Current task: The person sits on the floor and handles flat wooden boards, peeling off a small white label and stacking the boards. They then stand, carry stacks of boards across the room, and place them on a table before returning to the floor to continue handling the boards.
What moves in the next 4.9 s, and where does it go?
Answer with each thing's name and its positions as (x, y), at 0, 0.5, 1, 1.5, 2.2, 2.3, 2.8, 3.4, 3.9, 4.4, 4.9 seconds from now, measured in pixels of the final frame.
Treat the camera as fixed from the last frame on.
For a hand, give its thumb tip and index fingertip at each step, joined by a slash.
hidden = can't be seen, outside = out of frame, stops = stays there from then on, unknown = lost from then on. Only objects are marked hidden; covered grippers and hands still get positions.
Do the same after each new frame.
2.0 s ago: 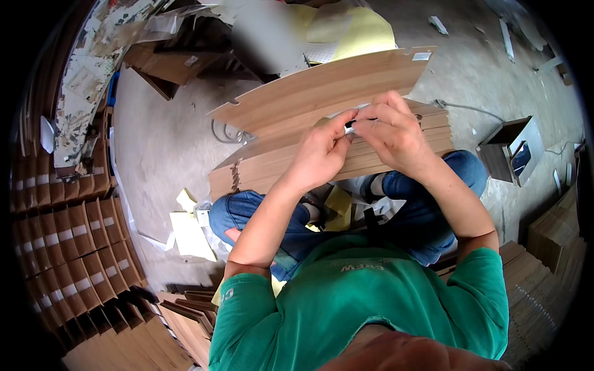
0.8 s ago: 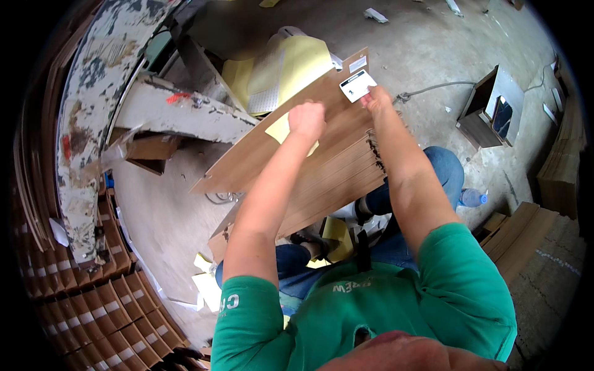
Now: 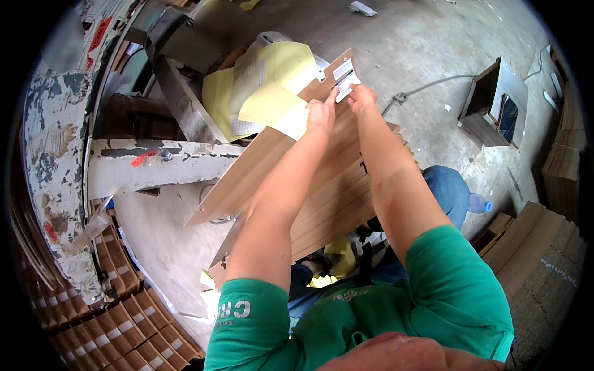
small white label: (346, 87) (339, 85) (340, 90) (337, 98) (337, 98) hidden hidden hidden hidden hidden hidden
label strip with yellow backing: (276, 110) (273, 114) (247, 190) (226, 320) (277, 329) (287, 328) (332, 348) (192, 302) (243, 305) (249, 306) (249, 306)
stack of flat brown notched boards: (327, 221) (327, 221) (327, 221) (310, 227) (282, 181) (275, 176) (275, 158) (275, 158) (275, 158) (275, 158) (276, 167)
stack of flat brown notched boards: (320, 197) (320, 197) (320, 197) (300, 209) (270, 162) (262, 155) (260, 146) stops
left hand: (320, 116)/(328, 98) (316, 117)/(325, 102) (279, 173)/(281, 147) (211, 308)/(206, 303) (266, 309)/(248, 298) (273, 305)/(256, 293) (331, 322)/(327, 319) (200, 319)/(182, 313) (251, 313)/(250, 317) (199, 256)/(203, 253) (197, 252)/(199, 248)
right hand: (348, 84)/(354, 83) (339, 101)/(341, 98) (355, 86)/(353, 83) (330, 244)/(309, 220) (295, 196)/(271, 177) (285, 186)/(264, 168) (365, 272)/(330, 264) (363, 260)/(352, 246) (318, 216)/(316, 206) (258, 170)/(261, 159) (283, 162)/(282, 153)

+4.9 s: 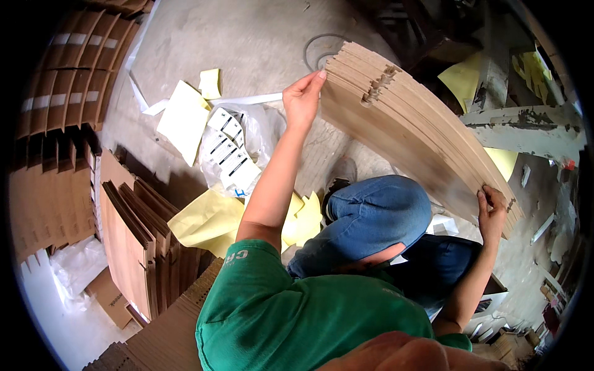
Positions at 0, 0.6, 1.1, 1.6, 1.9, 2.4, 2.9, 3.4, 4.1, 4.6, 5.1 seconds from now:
stack of flat brown notched boards: (420, 134) (416, 134) (411, 136) (404, 142) (401, 145) (398, 145) (405, 142) stops
left hand: (322, 75)/(322, 73) (317, 79)/(318, 75) (312, 85)/(318, 80) (305, 96)/(315, 84) (304, 98)/(313, 85) (303, 92)/(313, 86) (327, 73)/(322, 74) (321, 73)/(318, 74) (328, 71)/(324, 72) (325, 72)/(322, 73) (327, 67)/(321, 73)
right hand: (483, 194)/(486, 188) (483, 193)/(486, 188) (482, 189)/(484, 185) (476, 183)/(477, 180) (467, 186)/(469, 183) (447, 193)/(450, 190) (441, 201)/(450, 191) (441, 202)/(450, 192) (442, 201)/(452, 187) stops

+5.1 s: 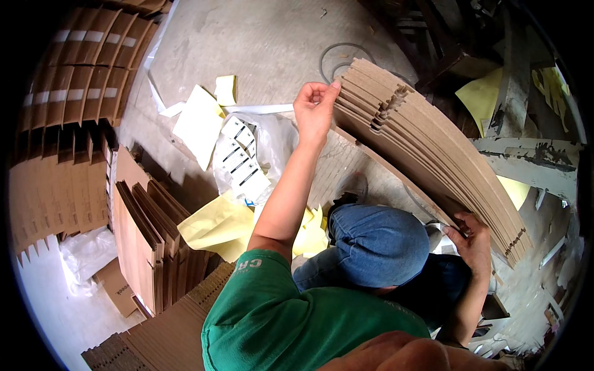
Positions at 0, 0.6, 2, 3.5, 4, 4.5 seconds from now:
stack of flat brown notched boards: (419, 160) (419, 163) (421, 163) (421, 163) (420, 161) (423, 172)
left hand: (336, 85)/(331, 91) (337, 81)/(336, 82) (344, 77)/(340, 81) (341, 79)/(340, 76) (337, 84)/(341, 77) (315, 80)/(335, 88)
right hand: (448, 231)/(459, 217) (448, 232)/(459, 218) (447, 235)/(458, 222) (448, 234)/(458, 221) (447, 235)/(458, 222) (471, 229)/(479, 223)

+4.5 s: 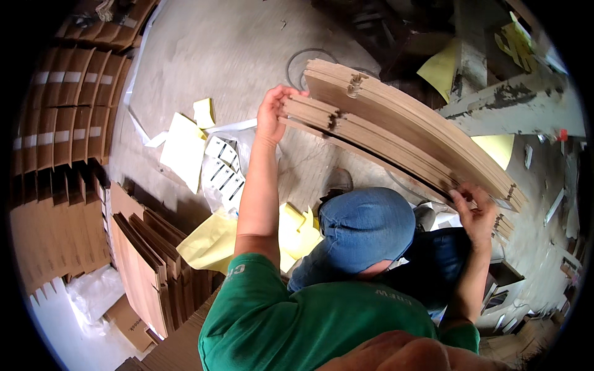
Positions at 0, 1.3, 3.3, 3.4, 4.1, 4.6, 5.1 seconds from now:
stack of flat brown notched boards: (394, 150) (387, 175) stops
left hand: (278, 87)/(297, 91) (302, 76)/(304, 76) (309, 69)/(308, 73) (309, 69)/(308, 73) stops
right hand: (456, 194)/(462, 187) (444, 157)/(445, 137) unknown

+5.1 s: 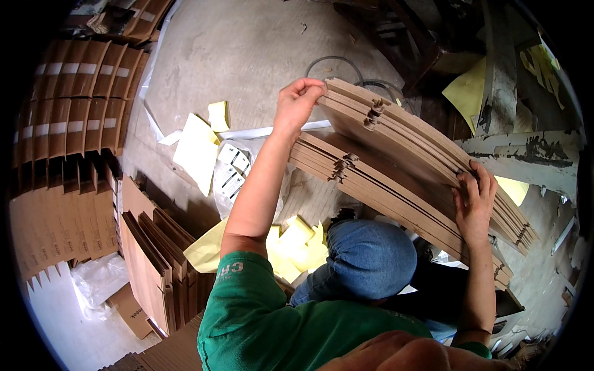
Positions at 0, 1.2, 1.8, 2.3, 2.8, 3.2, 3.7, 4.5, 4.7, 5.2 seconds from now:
stack of flat brown notched boards: (402, 198) (402, 198) (402, 198) (402, 198) (402, 198) (402, 198) (415, 196) (414, 200) (415, 199) (402, 197)
stack of flat brown notched boards: (432, 145) (429, 145) (429, 147) (429, 150) (429, 153) (439, 157) (446, 154) stops
left hand: (323, 87)/(325, 85) (321, 86)/(328, 82) (331, 81)/(330, 84) (331, 85)/(331, 84) (329, 87)/(330, 86) (309, 92)/(306, 86) (277, 116)/(304, 117) (265, 112)/(306, 115) (274, 107)/(309, 120) (270, 142)/(291, 142)
right hand: (463, 193)/(465, 177) (463, 192)/(465, 178) (464, 194)/(464, 179) (463, 193)/(464, 180) (462, 196)/(462, 183) (467, 191)/(467, 179) (527, 236)/(533, 231) (509, 268)/(503, 250) (510, 263)/(503, 249) (514, 256)/(510, 242)

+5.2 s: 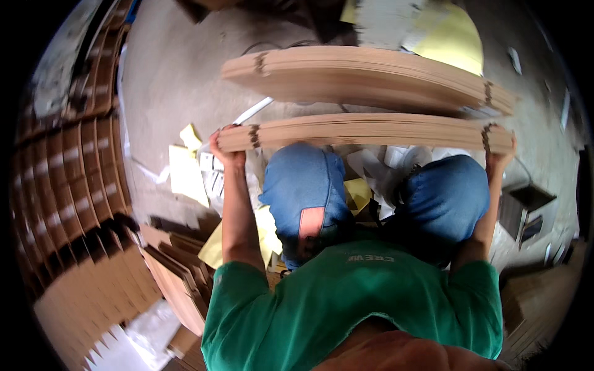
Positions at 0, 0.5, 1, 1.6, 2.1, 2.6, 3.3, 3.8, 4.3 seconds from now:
stack of flat brown notched boards: (367, 131) (376, 108) (387, 79) (380, 101) (372, 130) (361, 131) (363, 139) (372, 129) (372, 122)
left hand: (214, 133)/(230, 125) (223, 129)/(235, 119) (222, 137)/(229, 127) (214, 136)/(233, 118) (209, 128)/(236, 114) (213, 128)/(235, 121) (230, 121)/(249, 117) (235, 112)/(255, 108) (235, 119)/(248, 113)
right hand: (512, 138)/(499, 125) (519, 144)/(508, 135) (506, 120)/(508, 124) (505, 127)/(503, 129) (505, 153)/(496, 140) (489, 140)/(478, 130) (490, 148)/(477, 139) (492, 148)/(483, 140) (495, 147)/(483, 137)

